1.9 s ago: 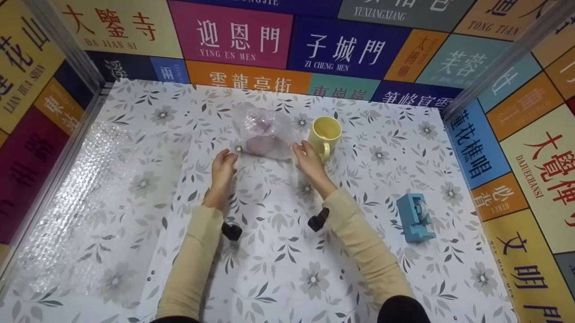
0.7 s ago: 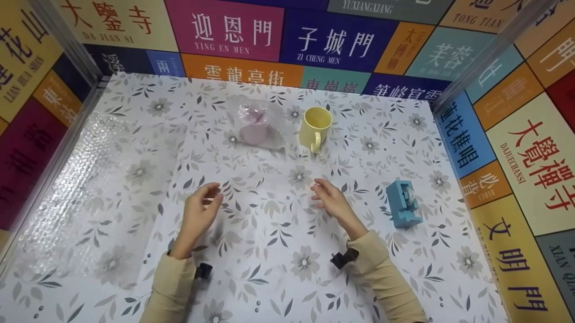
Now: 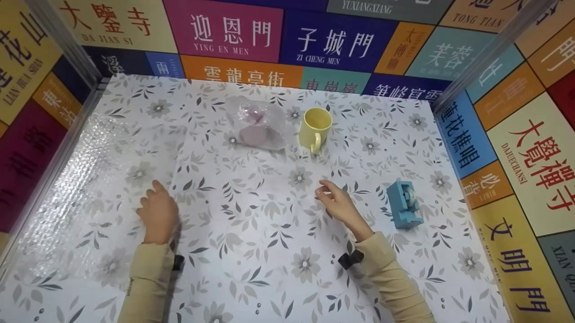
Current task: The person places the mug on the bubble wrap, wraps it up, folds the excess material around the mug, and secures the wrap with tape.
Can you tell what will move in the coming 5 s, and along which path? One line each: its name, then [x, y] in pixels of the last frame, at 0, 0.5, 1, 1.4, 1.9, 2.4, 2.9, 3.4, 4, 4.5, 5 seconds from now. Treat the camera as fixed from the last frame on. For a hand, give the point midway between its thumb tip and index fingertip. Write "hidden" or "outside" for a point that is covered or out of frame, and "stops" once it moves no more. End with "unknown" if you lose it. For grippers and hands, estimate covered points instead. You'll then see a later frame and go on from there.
clear bubble wrap sheet: [99, 196] [98, 197] [110, 193] [132, 187] [169, 184] [176, 190] [171, 200] [184, 183] [247, 163] [272, 170] [284, 187]
left hand: [167, 187] [167, 193] [159, 198] [170, 205] [193, 214] [198, 223] [194, 237] [201, 227] [192, 214] [191, 208] [207, 218]
right hand: [322, 182] [318, 182] [304, 180] [282, 176] [266, 156] [265, 174] [254, 182] [267, 180] [328, 175] [359, 187] [369, 209]

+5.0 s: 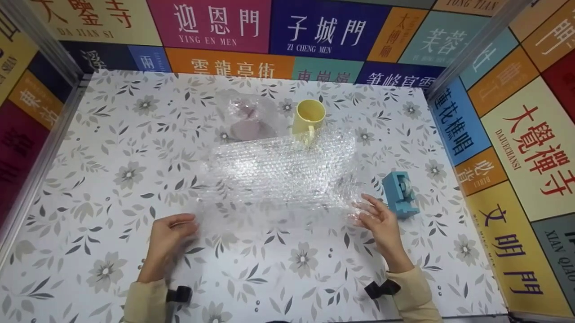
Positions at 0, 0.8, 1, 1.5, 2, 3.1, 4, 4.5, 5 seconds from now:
yellow mug: [309, 119] [309, 119] [309, 119] [309, 119] [309, 119] [309, 120] [312, 118] [305, 142] [295, 163]
clear bubble wrap sheet: [279, 182] [282, 197] stops
left hand: [201, 218] [208, 225] [201, 215] [203, 181] [210, 175] [209, 189] [207, 192] stops
right hand: [366, 201] [369, 216] [375, 202] [352, 159] [323, 133] [314, 129] [326, 132] [324, 156] [317, 175]

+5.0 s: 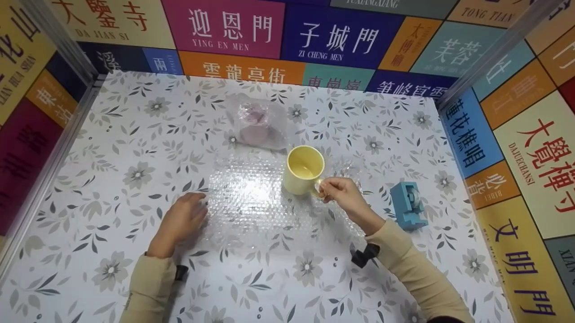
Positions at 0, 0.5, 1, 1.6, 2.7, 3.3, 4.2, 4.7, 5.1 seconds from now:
yellow mug: [304, 170] [297, 186] stops
clear bubble wrap sheet: [285, 201] [285, 201] [285, 201] [285, 203] [289, 202] [299, 201] [311, 198] stops
left hand: [212, 198] [212, 199] [204, 206] [213, 232] [219, 217] [253, 197] [300, 167] [301, 174] [301, 178]
right hand: [325, 183] [321, 197] [318, 201] [319, 202] [334, 190] [349, 182] [358, 185] [363, 185] [366, 186]

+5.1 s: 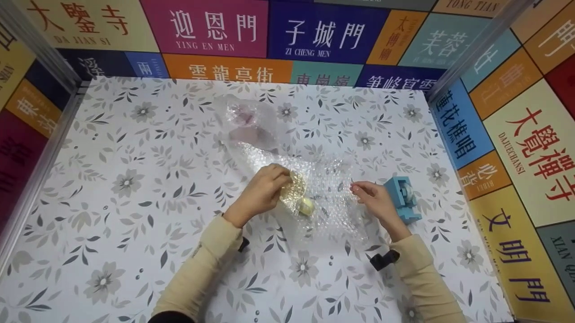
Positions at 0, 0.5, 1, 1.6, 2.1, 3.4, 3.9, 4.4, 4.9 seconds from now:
left hand: [291, 178] [287, 191] stops
right hand: [358, 183] [359, 183] [359, 183] [358, 181] [356, 166] [351, 157] [346, 156] [333, 164] [317, 177]

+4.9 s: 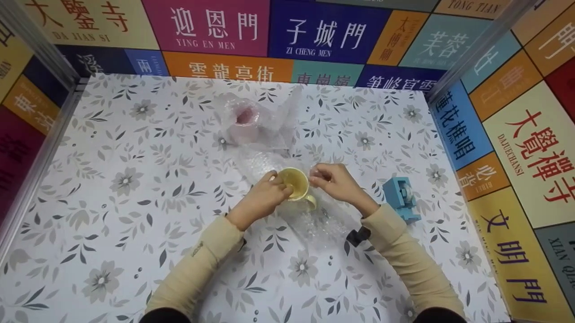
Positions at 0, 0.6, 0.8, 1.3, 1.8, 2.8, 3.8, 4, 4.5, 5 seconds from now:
clear bubble wrap sheet: [298, 196] [295, 196] [295, 196] [292, 196] [291, 195] [286, 193] [281, 193] [281, 193] [280, 191] [291, 195]
left hand: [289, 189] [287, 189] [283, 187] [280, 190] [279, 190] [267, 194] [262, 182] [266, 183] [271, 185] [275, 187]
right hand: [317, 177] [302, 183] [302, 185] [302, 184] [304, 177] [310, 180] stops

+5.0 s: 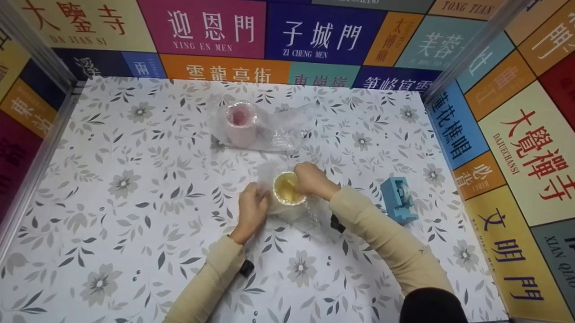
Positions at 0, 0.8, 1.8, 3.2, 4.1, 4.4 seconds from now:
clear bubble wrap sheet: [289, 196] [294, 200] [298, 199] [303, 199] [299, 201] [297, 201]
right hand: [306, 180] [297, 180] [303, 174] [345, 197] [337, 196] [329, 195]

